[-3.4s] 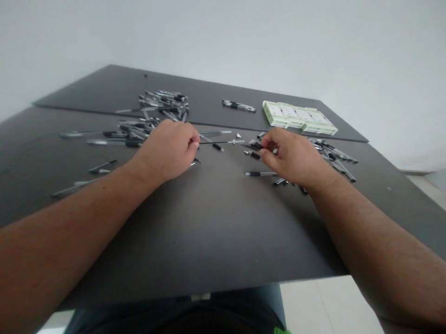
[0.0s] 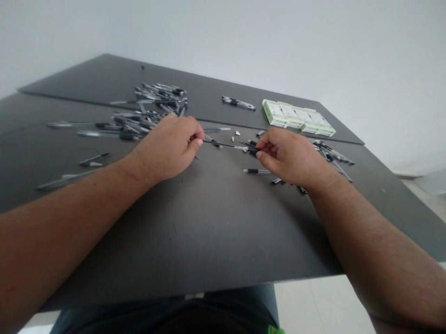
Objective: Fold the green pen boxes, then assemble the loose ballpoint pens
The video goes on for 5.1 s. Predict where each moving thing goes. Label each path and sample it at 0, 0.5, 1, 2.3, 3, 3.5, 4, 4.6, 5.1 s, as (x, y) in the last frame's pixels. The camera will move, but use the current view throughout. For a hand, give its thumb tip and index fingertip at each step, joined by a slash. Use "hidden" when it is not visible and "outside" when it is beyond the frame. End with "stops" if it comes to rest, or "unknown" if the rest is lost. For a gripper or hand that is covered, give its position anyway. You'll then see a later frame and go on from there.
clear pen barrel with black grip: (259, 150) (240, 163) (241, 163) (245, 158) (245, 157) (244, 158) (244, 159) stops
thin black ink refill: (227, 146) (229, 161) (229, 161) hidden hidden hidden hidden hidden hidden
left hand: (198, 142)/(201, 143) (218, 160)/(221, 159) (215, 161)/(216, 162) (179, 150)/(182, 152) (183, 151)/(183, 154) (187, 151)/(187, 153) (188, 150)/(188, 151) (185, 153)/(188, 153) (185, 151)/(185, 154)
right hand: (259, 155)/(256, 151) (242, 167)/(240, 164) (240, 168)/(241, 165) (246, 164)/(243, 161) (246, 163)/(242, 161) stops

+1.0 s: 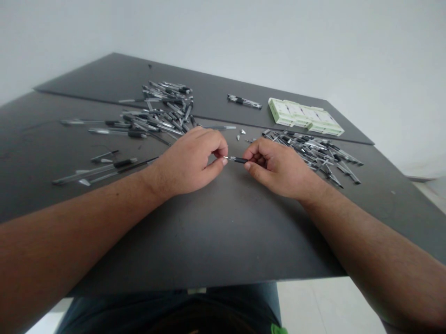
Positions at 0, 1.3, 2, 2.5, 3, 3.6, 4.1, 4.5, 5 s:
small silver pen tip cone: hidden hidden hidden hidden hidden hidden hidden (213, 151) (223, 146)
left hand: (221, 159)/(222, 161) (184, 148)/(188, 150) (189, 149)/(189, 152) (193, 149)/(192, 151) (194, 148)/(193, 150) (191, 151)/(193, 152) (190, 149)/(190, 152) (208, 150)/(210, 151) (220, 150)/(219, 148)

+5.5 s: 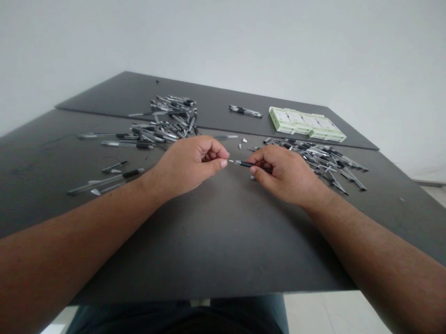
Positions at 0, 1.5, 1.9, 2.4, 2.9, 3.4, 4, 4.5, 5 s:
clear pen barrel with black grip: (251, 165) (246, 169) (245, 171) stops
small silver pen tip cone: (228, 161) (233, 168) (232, 169) (232, 170) stops
left hand: (224, 163)/(223, 161) (230, 170)/(229, 166) (229, 169)/(226, 173) (228, 169)/(226, 173) (228, 170)/(227, 174) (230, 172)/(226, 178) stops
right hand: (252, 170)/(247, 168) (248, 174)/(245, 172) (245, 174)/(240, 175) (245, 176)/(243, 174) (243, 176)/(244, 176) stops

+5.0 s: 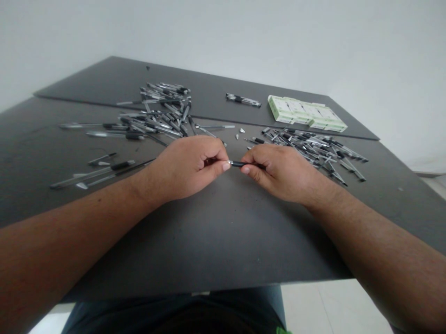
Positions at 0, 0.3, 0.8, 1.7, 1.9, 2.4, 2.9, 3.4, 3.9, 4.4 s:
clear pen barrel with black grip: (242, 164) (243, 165) (242, 164) (254, 149) (254, 149) (252, 151) (250, 153) stops
small silver pen tip cone: (230, 163) (230, 164) (229, 162) (237, 142) (236, 141) (234, 144) (233, 147) stops
clear pen cap with black clip: hidden hidden hidden (191, 160) (191, 160) (191, 160) (192, 159) (197, 159) (197, 159) (208, 150)
clear pen cap with black clip: hidden hidden hidden (193, 165) (193, 165) (193, 165) (198, 164) (209, 167) (215, 170) (215, 170)
left hand: (224, 162)/(219, 169) (224, 162)/(219, 170) (224, 162)/(219, 169) (190, 125)/(190, 125) (183, 136)/(187, 137) (185, 163)/(192, 158) (191, 165)/(192, 160) (192, 163)/(198, 159) (189, 163)/(191, 162) (200, 155)/(201, 154)
right hand: (239, 169)/(238, 170) (240, 168)/(238, 170) (240, 168)/(238, 168) (250, 153)/(250, 156) (251, 153)/(250, 156) (249, 155)/(248, 157) (247, 158)/(246, 158) stops

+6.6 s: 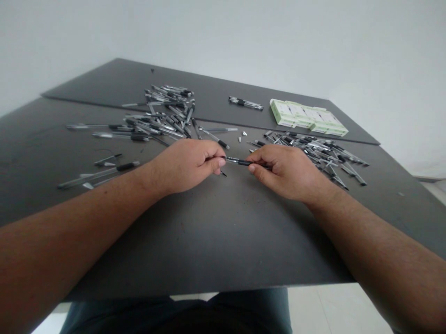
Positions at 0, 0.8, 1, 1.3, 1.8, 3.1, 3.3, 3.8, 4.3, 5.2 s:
clear pen barrel with black grip: (247, 163) (246, 166) (247, 166) (246, 165) (260, 138) (248, 106) stops
clear pen cap with black clip: (229, 160) (228, 163) (228, 162) (228, 160) (244, 131) (235, 101) stops
clear pen barrel with black grip: (261, 171) (261, 171) (261, 171) (261, 171) (261, 171) (261, 171) (261, 171) (257, 168) (257, 152) (252, 158)
left hand: (221, 162)/(219, 169) (220, 166)/(217, 172) (221, 167)/(217, 173) (221, 164)/(220, 170) (219, 158)/(220, 162) (220, 156)/(222, 162) (215, 149)/(218, 154) (197, 136)/(203, 136) (194, 143)/(197, 145) (202, 153)/(203, 156)
right hand: (249, 166)/(242, 165) (248, 168)/(242, 169) (248, 168)/(242, 169) (247, 168)/(242, 168) (262, 139)/(254, 139) (264, 151)/(260, 151) (269, 166)/(263, 164) (261, 170)/(258, 170) (262, 157)/(256, 154) (259, 163)/(252, 158)

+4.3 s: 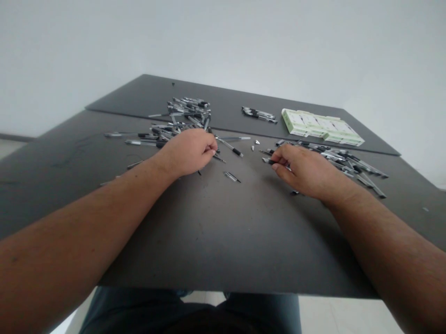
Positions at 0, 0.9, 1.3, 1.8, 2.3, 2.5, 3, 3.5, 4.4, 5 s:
clear pen barrel with black grip: (272, 162) (269, 166) (269, 168) (269, 169) (270, 165) (271, 161) (271, 162) (270, 163) (261, 171) (260, 173)
thin black ink refill: (217, 158) hidden hidden (229, 146) (231, 141) (230, 135) (236, 142) (238, 143) (244, 168) (246, 172)
left hand: (210, 151)/(213, 152) (217, 159)/(218, 162) (218, 156)/(218, 159) (224, 147)/(234, 146) (228, 128)/(223, 130) (223, 123)/(213, 125) (226, 127)/(218, 130) (227, 129)/(218, 132) (244, 172)/(243, 171) (242, 174)/(241, 173)
right hand: (274, 166)/(269, 162) (272, 171)/(265, 166) (271, 172)/(265, 168) (269, 173)/(264, 168) (270, 170)/(266, 166) (271, 166)/(268, 162) (270, 167)/(269, 163) (269, 169)/(268, 164) (262, 175)/(258, 171) (261, 177)/(256, 174)

